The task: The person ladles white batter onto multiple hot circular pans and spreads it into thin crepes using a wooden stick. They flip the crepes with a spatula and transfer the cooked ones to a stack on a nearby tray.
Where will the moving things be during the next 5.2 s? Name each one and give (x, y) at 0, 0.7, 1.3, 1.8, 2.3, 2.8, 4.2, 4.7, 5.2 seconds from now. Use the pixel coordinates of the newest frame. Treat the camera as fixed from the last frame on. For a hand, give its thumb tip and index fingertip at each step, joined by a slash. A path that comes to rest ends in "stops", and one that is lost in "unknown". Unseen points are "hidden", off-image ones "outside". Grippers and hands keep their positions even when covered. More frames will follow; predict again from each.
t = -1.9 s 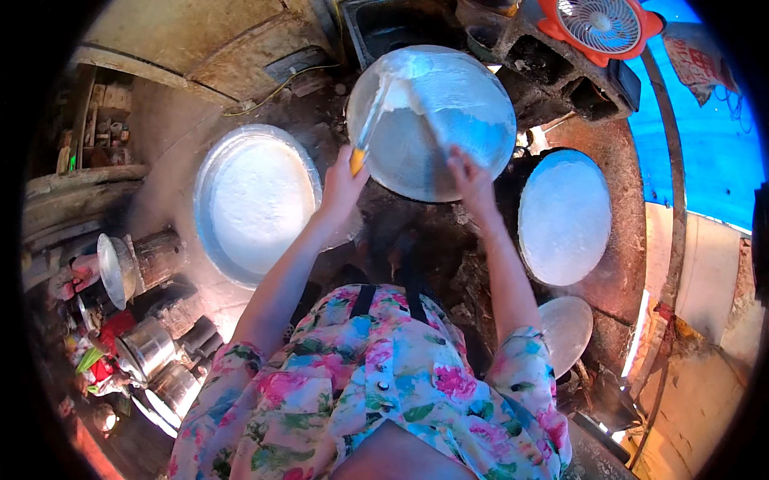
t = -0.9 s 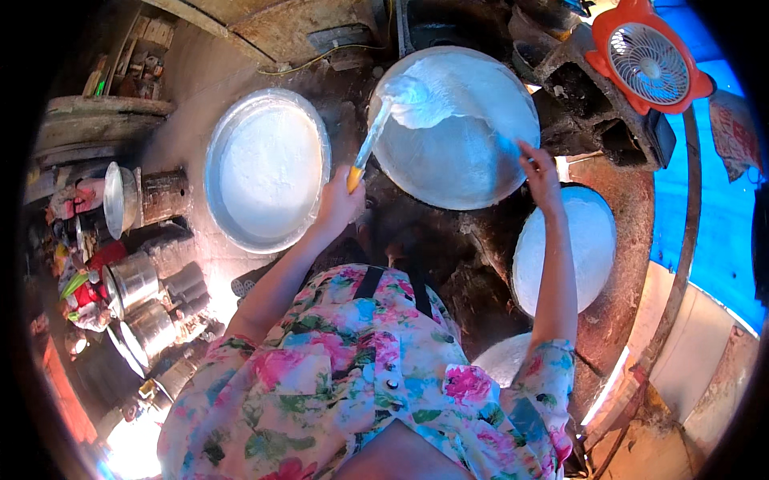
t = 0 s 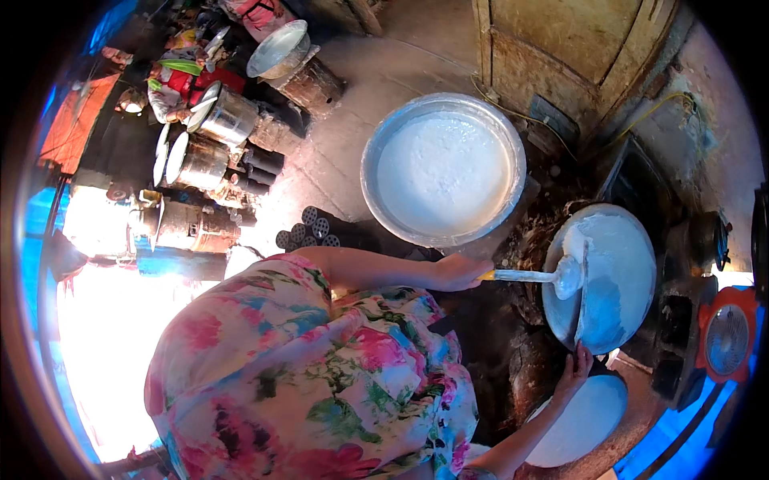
metal ladle with yellow handle: (531, 276) (431, 170) (425, 184) (441, 199) (458, 192) (466, 201) (515, 263) (543, 276) (578, 261)
long flat wooden stick: (582, 310) (547, 259) (537, 271) (537, 305) (543, 303) (541, 325) (575, 350) (589, 332) (541, 347)
left hand: (479, 285)/(484, 273) (403, 215)/(397, 216) (394, 234)/(391, 239) (393, 245)/(391, 248) (413, 233)/(410, 237) (414, 237)/(410, 247) (462, 262)/(461, 276) (513, 272)/(507, 288) (561, 270)/(551, 275)
right hand: (572, 356)/(580, 343) (540, 264)/(550, 260) (532, 276)/(542, 275) (532, 307)/(543, 308) (531, 308)/(542, 305) (528, 330)/(540, 326) (570, 350)/(581, 350) (569, 347)/(580, 344) (526, 355)/(537, 350)

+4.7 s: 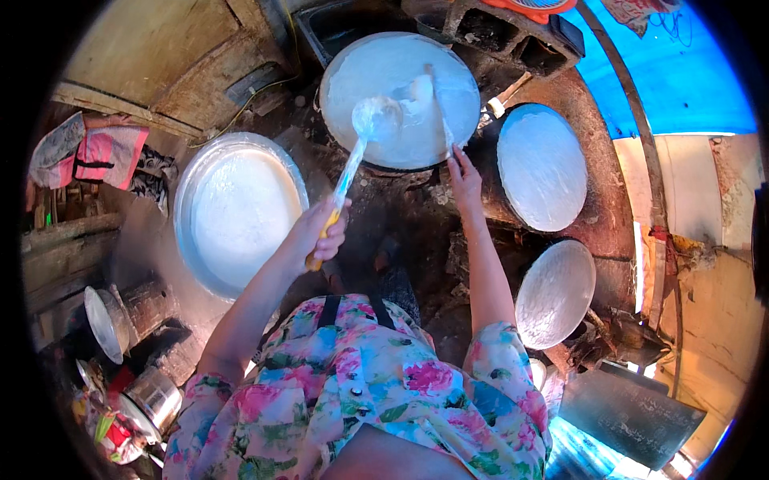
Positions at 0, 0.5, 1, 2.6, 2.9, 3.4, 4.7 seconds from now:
metal ladle with yellow handle: (351, 168) (358, 124) (356, 128) (237, 281) (240, 274) (256, 264) (169, 286)
long flat wooden stick: (447, 134) (438, 188) (426, 183) (315, 241) (317, 253) (290, 263) (247, 214)
left hand: (331, 199)/(348, 208) (357, 146)/(360, 157) (333, 151)/(361, 152) (238, 301)/(258, 299) (240, 298)/(256, 296) (256, 283)/(262, 286) (184, 343)/(196, 332)
right hand: (452, 159)/(456, 147) (439, 207)/(440, 193) (438, 222)/(442, 204) (336, 264)/(335, 253) (329, 268)/(325, 260) (320, 274)/(315, 267) (293, 283)/(279, 256)

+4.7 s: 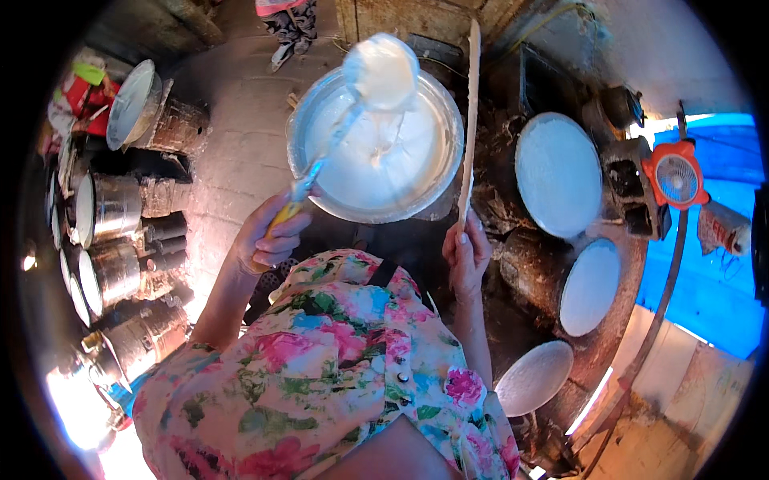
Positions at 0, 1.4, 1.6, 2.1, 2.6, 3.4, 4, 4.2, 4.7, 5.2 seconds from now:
metal ladle with yellow handle: (340, 130) (549, 354) (540, 387) (532, 387) (531, 387) (546, 377) (550, 368) (555, 336) (548, 345) (554, 353)
long flat wooden stick: (469, 156) (490, 408) (488, 412) (497, 396) (484, 394) (503, 400) (515, 400) (522, 386) (528, 380) (525, 395)
left hand: (289, 189)/(319, 190) (535, 343)/(523, 339) (534, 372)/(533, 359) (529, 373)/(526, 369) (532, 368)/(540, 368) (539, 357)/(547, 357) (540, 350)/(548, 349) (540, 321)/(547, 317) (535, 326)/(544, 323) (539, 337)/(547, 334)
right hand: (456, 231)/(459, 204) (486, 413)/(486, 401) (482, 418)/(486, 409) (488, 395)/(490, 392) (478, 388)/(478, 390) (500, 395)/(501, 397) (506, 395)/(508, 396) (507, 391)/(510, 392) (512, 387)/(515, 387) (508, 394)/(514, 395)

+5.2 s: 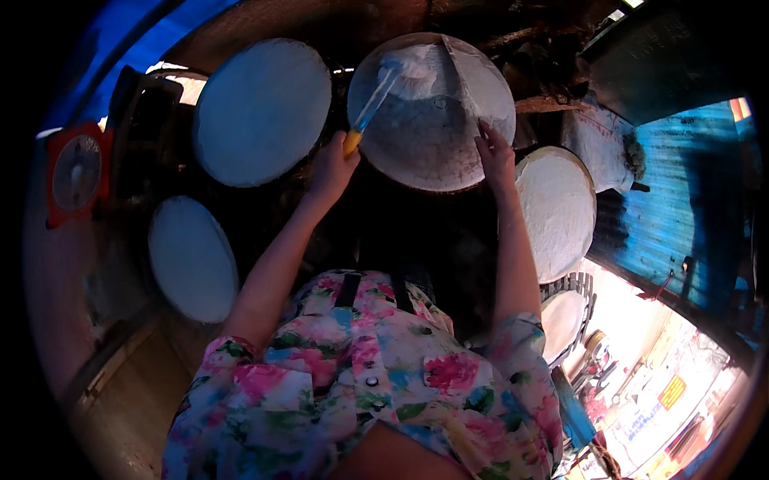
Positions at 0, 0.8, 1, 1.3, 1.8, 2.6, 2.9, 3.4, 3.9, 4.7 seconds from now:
metal ladle with yellow handle: (375, 102) (366, 162) (371, 182) (379, 186) (373, 206) (287, 234) (313, 225) (354, 193) (385, 149) (352, 217)
long flat wooden stick: (470, 108) (445, 123) (462, 117) (445, 115) (449, 159) (363, 174) (373, 189) (411, 203) (431, 211) (447, 191)
left hand: (357, 153)/(347, 142) (357, 217)/(346, 207) (361, 239)/(351, 231) (367, 246)/(354, 234) (374, 262)/(380, 253) (287, 286)/(306, 268) (304, 272)/(327, 259) (333, 227)/(362, 225) (346, 195)/(341, 172) (334, 259)/(354, 252)
right hand: (471, 145)/(473, 127) (492, 136)/(485, 123) (487, 144)/(479, 129) (473, 131)/(464, 119) (469, 179)/(465, 160) (370, 190)/(373, 170) (379, 202)/(381, 184) (407, 217)/(409, 199) (429, 224)/(426, 208) (450, 223)/(458, 206)

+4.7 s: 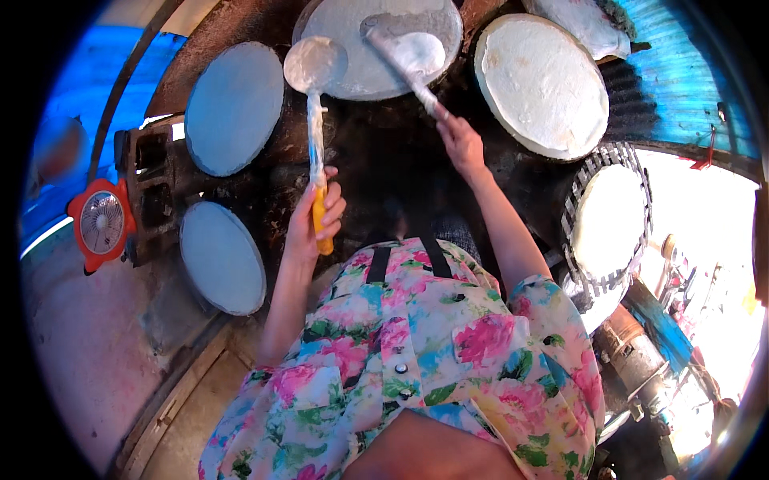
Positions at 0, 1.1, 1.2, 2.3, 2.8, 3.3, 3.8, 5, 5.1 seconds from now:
metal ladle with yellow handle: (315, 138) (343, 110) (341, 111) (325, 79) (343, 81) (327, 66) (298, 148) (411, 183) (412, 181)
long flat wooden stick: (424, 96) (447, 57) (434, 55) (452, 73) (395, 104) (421, 84) (449, 85) (627, 108) (630, 112)
left hand: (313, 183)/(333, 172) (330, 154)/(349, 151) (334, 150)/(353, 147) (326, 98)/(339, 99) (349, 97)/(359, 100) (310, 92)/(336, 77) (291, 182)/(315, 169) (391, 225)/(420, 221) (392, 224)/(420, 221)
right hand: (444, 126)/(442, 106) (448, 71)/(452, 57) (440, 77)/(444, 64) (456, 99)/(456, 81) (404, 130)/(403, 113) (434, 114)/(435, 96) (448, 109)/(454, 93) (594, 121)/(594, 127) (600, 120)/(599, 125)

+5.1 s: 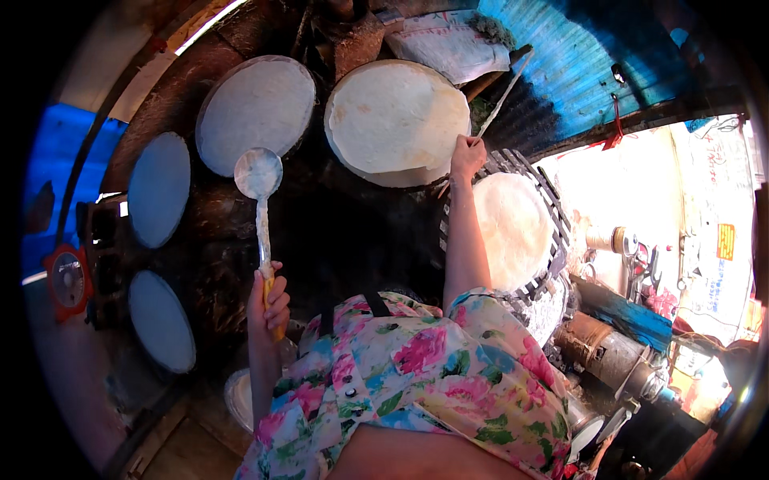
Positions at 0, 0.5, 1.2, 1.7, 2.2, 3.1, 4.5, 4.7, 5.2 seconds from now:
metal ladle with yellow handle: (263, 235) (263, 221) (304, 181) (259, 247) (238, 352) (296, 388) (248, 459) (245, 401) (224, 211)
long flat wooden stick: (493, 115) (543, 115) (456, 252) (416, 226) (363, 193) (277, 364) (192, 405) (194, 348) (388, 143)
thin round cooked crepe: (398, 124) (432, 112) (505, 240) (456, 223) stops
left hand: (253, 272)/(274, 267) (249, 251)/(273, 246) (279, 206)/(307, 208) (251, 277)/(277, 273) (251, 373)/(261, 361) (307, 391)/(311, 385) (269, 465)/(262, 455) (262, 418)/(263, 405) (221, 251)/(239, 251)
right hand: (462, 136)/(464, 141) (513, 124)/(516, 130) (480, 280)/(483, 277) (486, 272)/(481, 259) (368, 220)/(366, 222) (275, 354)/(277, 352) (207, 403)/(204, 399) (210, 347)/(209, 346) (391, 158)/(387, 148)

